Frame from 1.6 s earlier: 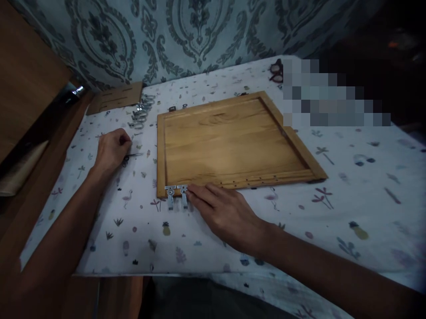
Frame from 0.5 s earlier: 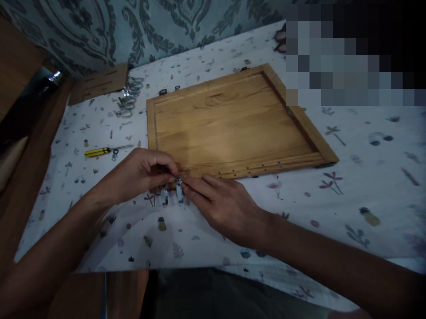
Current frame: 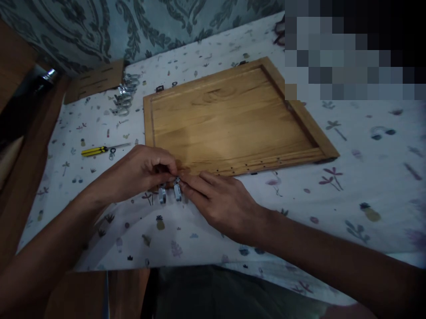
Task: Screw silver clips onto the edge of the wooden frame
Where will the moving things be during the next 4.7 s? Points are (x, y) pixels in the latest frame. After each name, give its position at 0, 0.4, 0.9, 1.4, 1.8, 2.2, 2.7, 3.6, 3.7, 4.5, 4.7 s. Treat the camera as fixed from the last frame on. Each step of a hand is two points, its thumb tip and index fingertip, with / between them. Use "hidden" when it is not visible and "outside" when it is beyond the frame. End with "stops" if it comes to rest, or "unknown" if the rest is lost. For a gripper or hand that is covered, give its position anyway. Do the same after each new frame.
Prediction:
left hand: (176, 176)/(175, 181) (177, 177)/(176, 184) (178, 176)/(177, 181) (177, 174)/(175, 178) (177, 175)/(176, 178) (177, 178)/(176, 183) (176, 178)/(174, 183) (178, 179)/(178, 184) (174, 174)/(177, 176) (183, 199)/(179, 178) (182, 198)/(180, 178)

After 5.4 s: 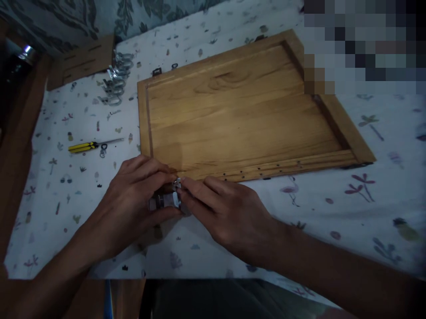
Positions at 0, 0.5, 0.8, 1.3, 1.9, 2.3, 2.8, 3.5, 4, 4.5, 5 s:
left hand: (184, 209)/(178, 183) (168, 182)/(172, 181) (174, 179)/(175, 182) (170, 176)/(169, 178) (174, 180)/(173, 183) (176, 181)/(174, 184) (178, 180)/(177, 187) (178, 181)/(178, 184) (169, 182)/(172, 180) (175, 182)/(175, 185) (174, 182)/(174, 185)

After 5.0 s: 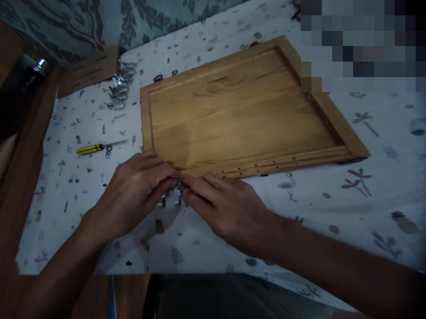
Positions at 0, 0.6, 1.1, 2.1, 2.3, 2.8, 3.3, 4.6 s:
left hand: (175, 179)/(176, 182) (174, 183)/(176, 186) (177, 182)/(174, 189) (97, 127)/(105, 125) (98, 127)/(107, 124) (112, 122)/(118, 121) (115, 120)/(116, 122) (177, 177)/(167, 185)
right hand: (191, 200)/(186, 192) (191, 199)/(184, 190) (193, 199)/(185, 191) (199, 195)/(183, 191) (202, 194)/(181, 191) (199, 195)/(184, 191) (195, 197)/(183, 191) (193, 197)/(186, 192)

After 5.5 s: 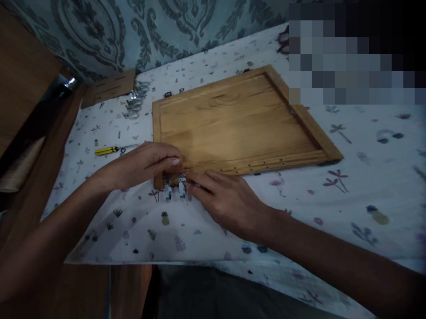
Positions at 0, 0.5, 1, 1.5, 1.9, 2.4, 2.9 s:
left hand: (181, 162)/(176, 172) (184, 204)/(179, 175) (186, 198)/(179, 179) (187, 197)/(179, 180) (187, 197)/(180, 178) (187, 197)/(180, 181) (188, 202)/(178, 180)

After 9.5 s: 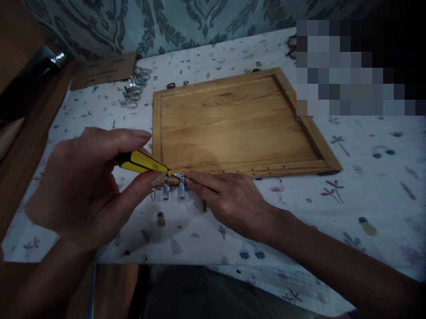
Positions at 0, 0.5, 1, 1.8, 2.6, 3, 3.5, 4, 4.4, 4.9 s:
yellow and black screwdriver: (148, 164) (145, 162) (138, 157) (147, 156) (156, 145) (160, 143) (162, 147) stops
left hand: (156, 179)/(148, 133) (152, 174)/(139, 128) (147, 167)/(122, 121) (159, 167)/(149, 112) (164, 153)/(163, 98) (166, 155)/(161, 96) (170, 159)/(168, 107) (171, 161)/(160, 102) (176, 168)/(165, 103) (173, 160)/(170, 101)

